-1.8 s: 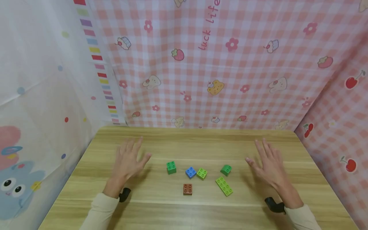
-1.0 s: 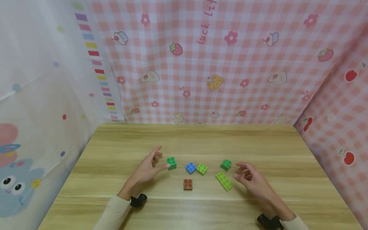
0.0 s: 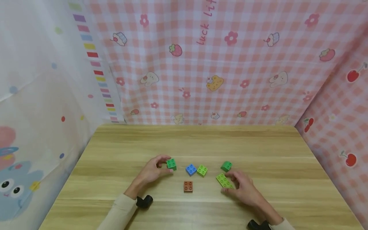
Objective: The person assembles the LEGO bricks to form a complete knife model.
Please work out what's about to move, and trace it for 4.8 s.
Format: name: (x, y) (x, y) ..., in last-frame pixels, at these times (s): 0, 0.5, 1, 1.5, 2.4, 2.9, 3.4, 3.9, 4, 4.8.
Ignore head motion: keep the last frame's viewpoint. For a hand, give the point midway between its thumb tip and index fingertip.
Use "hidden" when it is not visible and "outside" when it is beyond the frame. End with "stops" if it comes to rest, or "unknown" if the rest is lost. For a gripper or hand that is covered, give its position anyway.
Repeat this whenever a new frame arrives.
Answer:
long lime green brick: (225, 182) (224, 182) (224, 182) (219, 174) (201, 160) (187, 159) (177, 161) (172, 162) stops
right hand: (220, 179) (220, 180) (220, 179) (214, 172) (198, 159) (184, 158) (175, 160) (171, 161) stops

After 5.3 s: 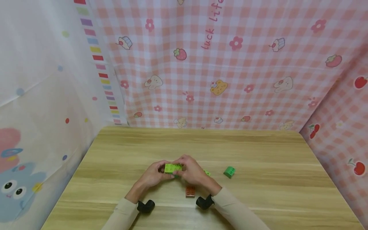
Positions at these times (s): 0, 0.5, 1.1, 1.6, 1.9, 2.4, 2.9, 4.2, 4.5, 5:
right hand: (172, 167) (172, 166) (172, 166) (172, 167) (172, 167) (175, 165) (185, 172) (185, 183) stops

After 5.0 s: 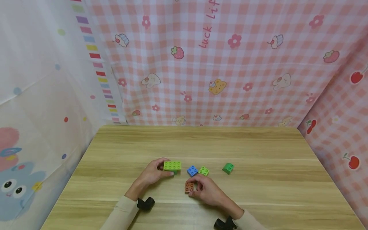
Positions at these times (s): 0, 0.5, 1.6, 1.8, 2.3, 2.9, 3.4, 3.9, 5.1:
brown square brick: (189, 188) (189, 188) (186, 181) (186, 176) (182, 165) (174, 160) (172, 159) (171, 163) (172, 164)
right hand: (187, 185) (186, 186) (184, 179) (183, 175) (179, 164) (172, 159) (170, 159) (169, 161) (171, 162)

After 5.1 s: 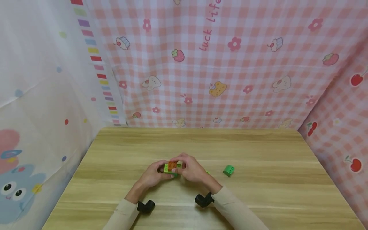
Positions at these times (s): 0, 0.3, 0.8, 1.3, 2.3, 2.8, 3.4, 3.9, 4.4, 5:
right hand: (171, 164) (171, 164) (171, 164) (171, 164) (192, 158) (220, 158) (226, 166) (226, 168) (218, 164) (203, 171)

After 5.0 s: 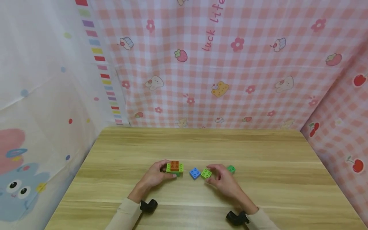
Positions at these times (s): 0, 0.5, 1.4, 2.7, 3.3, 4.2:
lime green square brick: (206, 174) (206, 174) (204, 169) (179, 159) (175, 161) (175, 163)
right hand: (205, 171) (204, 172) (203, 167) (178, 157) (174, 160) (173, 161)

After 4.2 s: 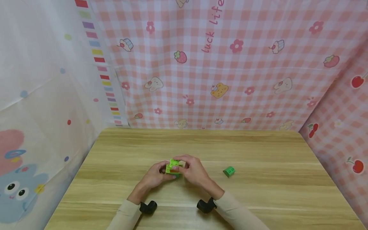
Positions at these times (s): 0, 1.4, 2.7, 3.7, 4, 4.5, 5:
blue square brick: (194, 175) (194, 175) (194, 175) (194, 174) (194, 171) (190, 162) (184, 157)
right hand: (172, 162) (173, 161) (192, 171) (191, 170) (192, 169) (188, 160) (182, 155)

